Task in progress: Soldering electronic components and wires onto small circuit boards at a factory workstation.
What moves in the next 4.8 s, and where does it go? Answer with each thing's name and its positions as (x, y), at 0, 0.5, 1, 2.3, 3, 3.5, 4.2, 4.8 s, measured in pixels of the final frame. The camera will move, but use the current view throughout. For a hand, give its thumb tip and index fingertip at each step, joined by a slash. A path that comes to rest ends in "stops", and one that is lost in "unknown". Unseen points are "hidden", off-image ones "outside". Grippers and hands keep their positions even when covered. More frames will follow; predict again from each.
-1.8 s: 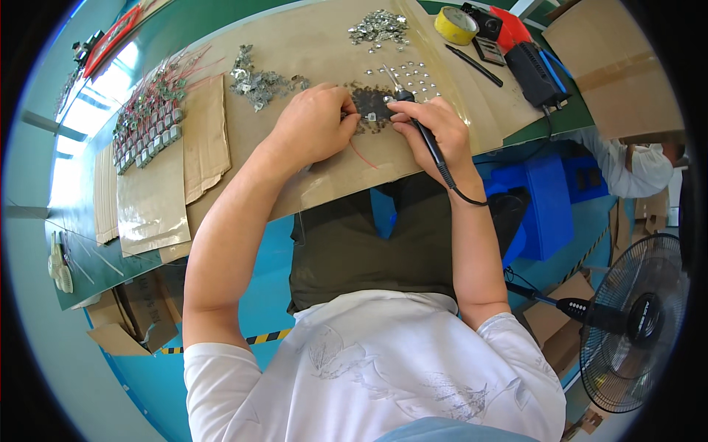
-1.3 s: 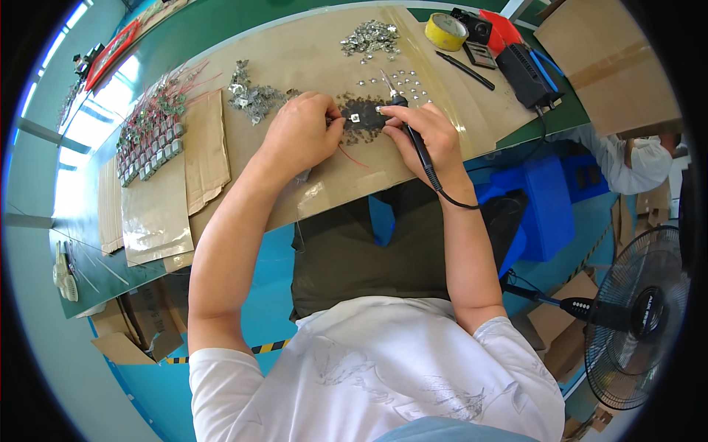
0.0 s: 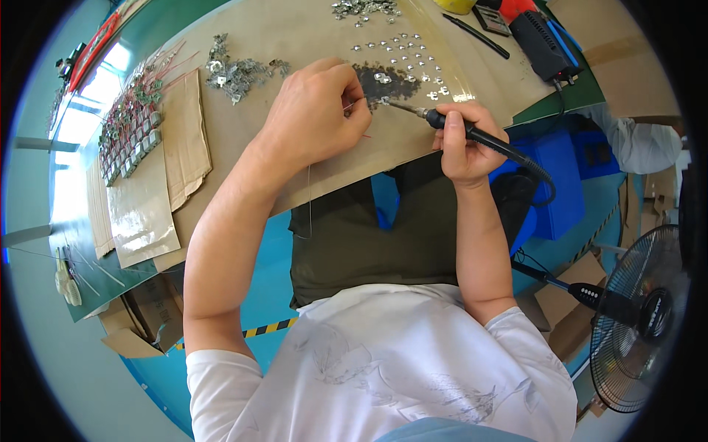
thin solder wire: (310, 188) (309, 191) (310, 191) hidden hidden (290, 205) (303, 201) (305, 202)
small motor with wired green circuit board: (364, 135) (364, 135) (364, 135) (364, 135) (363, 125) (365, 115) (368, 102) (371, 101)
left hand: (355, 102)/(347, 98) (354, 103)/(347, 98) (356, 104)/(347, 98) (352, 87)/(356, 85) (351, 116)/(348, 109) (356, 117)/(352, 110) (359, 104)/(352, 100) (364, 102)/(357, 100)

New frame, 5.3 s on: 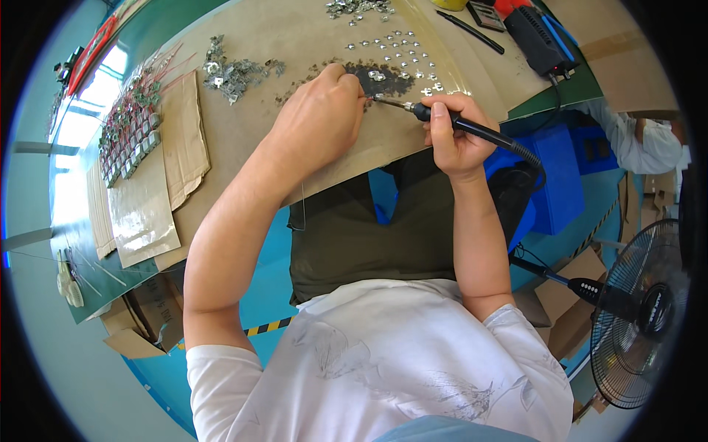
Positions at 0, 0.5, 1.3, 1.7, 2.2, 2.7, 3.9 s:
black soldering iron: (445, 118) (436, 47) (308, 34) (388, 23) (425, 71) (417, 71) (419, 69)
thin solder wire: (303, 199) (314, 199) (323, 201) (323, 202) hidden hidden (320, 212)
small motor with wired green circuit board: (366, 98) hidden hidden hidden (301, 101) (282, 87) outside
small metal contact tab: (377, 96) (381, 97) hidden hidden (377, 96) (375, 75) hidden
left hand: (360, 100)/(353, 98) (365, 104)/(354, 101) (359, 109)/(359, 98) (364, 109)/(360, 101) (286, 86)/(276, 78) (261, 79)/(258, 76) outside
right hand: (432, 104)/(428, 103) (408, 44)/(397, 26) (290, 55)/(266, 42) (347, 29)/(338, 3) (400, 69)/(397, 43) (400, 73)/(393, 47) (404, 68)/(398, 42)

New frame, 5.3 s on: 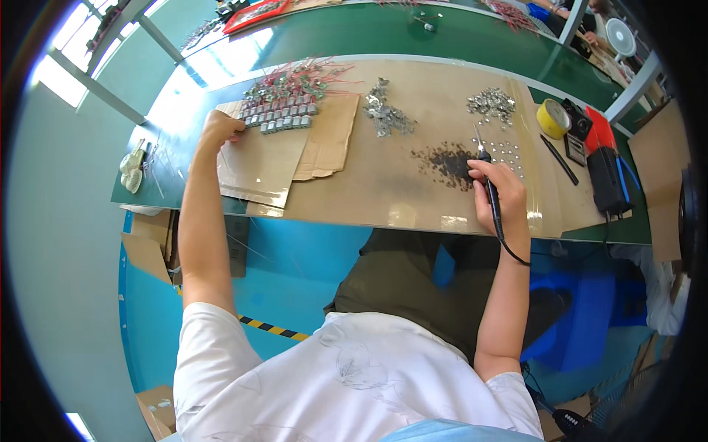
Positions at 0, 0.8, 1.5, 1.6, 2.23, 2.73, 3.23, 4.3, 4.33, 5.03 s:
black soldering iron: (488, 181) (494, 181) (490, 184) (492, 185) (520, 212) (506, 216) (505, 218) (507, 217) (506, 217) (518, 217)
thin solder wire: (237, 241) (296, 238) (384, 232) (385, 226) stops
small motor with wired green circuit board: (240, 128) (413, 194) (434, 203) stops
left hand: (243, 124)/(237, 128) (367, 189)/(376, 177) (456, 121)/(448, 125) (457, 129)/(451, 133) (450, 159)/(445, 157) (448, 175)/(444, 172) stops
right hand: (483, 183)/(474, 163) (484, 182)/(479, 163) (476, 184)/(474, 166) (477, 185)/(475, 165) (512, 201)/(516, 190) (501, 204)/(500, 201) (501, 205)/(500, 203) (501, 205)/(500, 203) (501, 205)/(500, 203) (511, 204)/(513, 195)

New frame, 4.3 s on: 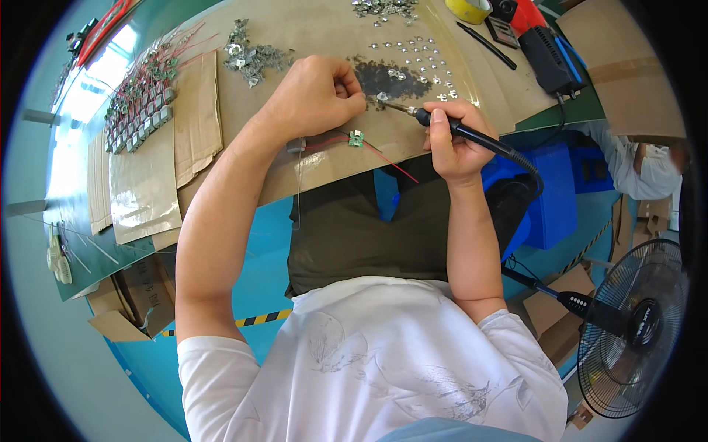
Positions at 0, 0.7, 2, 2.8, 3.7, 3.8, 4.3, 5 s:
black soldering iron: (445, 124) (460, 121) (424, 129) (407, 95) (441, 120) (441, 121) (441, 119) (454, 98)
small motor with wired green circuit board: (347, 138) (347, 138) (327, 127) (358, 114) (366, 116) stops
left hand: (354, 99)/(348, 95) (359, 94)/(351, 92) (361, 109)/(358, 108) (357, 94)/(349, 88) stops
right hand: (434, 112)/(431, 110) (447, 107)/(446, 96) (401, 126)/(404, 103) (387, 95)/(381, 70) (430, 108)/(426, 103) (430, 109)/(425, 103) (428, 109)/(424, 102) (441, 92)/(438, 76)

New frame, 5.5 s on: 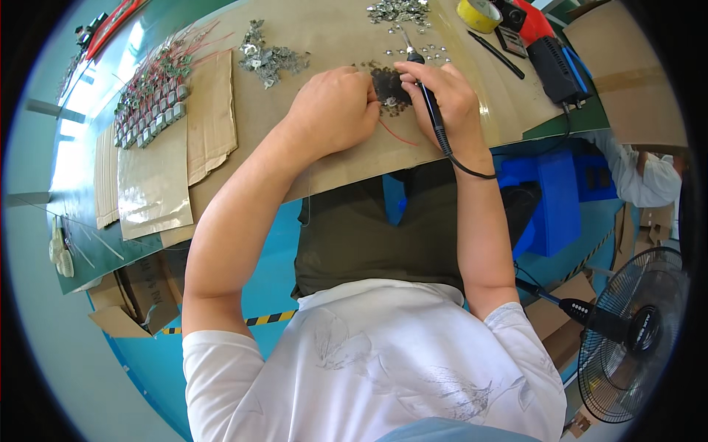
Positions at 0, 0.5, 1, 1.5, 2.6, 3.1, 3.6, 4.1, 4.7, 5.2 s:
black soldering iron: (426, 91) (433, 104) (433, 105) (433, 103) (469, 127) (464, 128) (462, 126) (462, 127) (462, 127) (471, 116)
thin solder wire: (310, 190) (308, 196) hidden hidden (324, 172) (329, 177) stops
small motor with wired green circuit board: (382, 123) (379, 121) (379, 120) (331, 128) (391, 118) stops
square metal contact plate: (391, 102) (391, 102) (391, 102) (372, 81) hidden hidden hidden hidden hidden hidden
left hand: (373, 105)/(362, 100) (373, 105)/(361, 99) (372, 104)/(361, 98) (354, 87)/(344, 82) (379, 93)/(371, 88) (383, 97)/(374, 94) (380, 95)/(373, 89) (380, 96)/(373, 90) stops
right hand: (409, 82)/(402, 64) (417, 103)/(408, 83) (413, 104)/(408, 82) (413, 103)/(409, 81) (458, 113)/(455, 112) (452, 114)/(451, 112) (452, 113)/(449, 112) (452, 114)/(449, 111) (451, 114)/(449, 111) (459, 106)/(460, 95)

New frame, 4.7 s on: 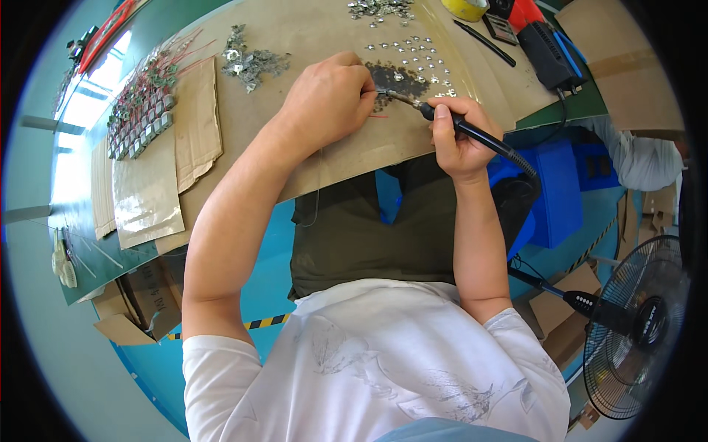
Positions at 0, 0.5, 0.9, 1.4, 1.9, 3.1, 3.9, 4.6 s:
black soldering iron: (449, 119) (458, 108) (425, 94) (422, 96) (454, 93) (456, 115) (455, 114) (466, 93)
thin solder wire: (319, 179) (321, 178) (315, 190) (301, 184) (304, 187) (310, 191) (311, 192) (314, 202)
small motor with wired green circuit board: (376, 116) (376, 116) (375, 104) (381, 100) (378, 97) (380, 98) (380, 97) hidden
right hand: (437, 106)/(434, 103) (444, 98)/(445, 87) (400, 93)/(400, 69) (401, 96)/(397, 72) (432, 86)/(431, 61) (444, 105)/(440, 101) (442, 105)/(439, 100) (458, 84)/(453, 71)

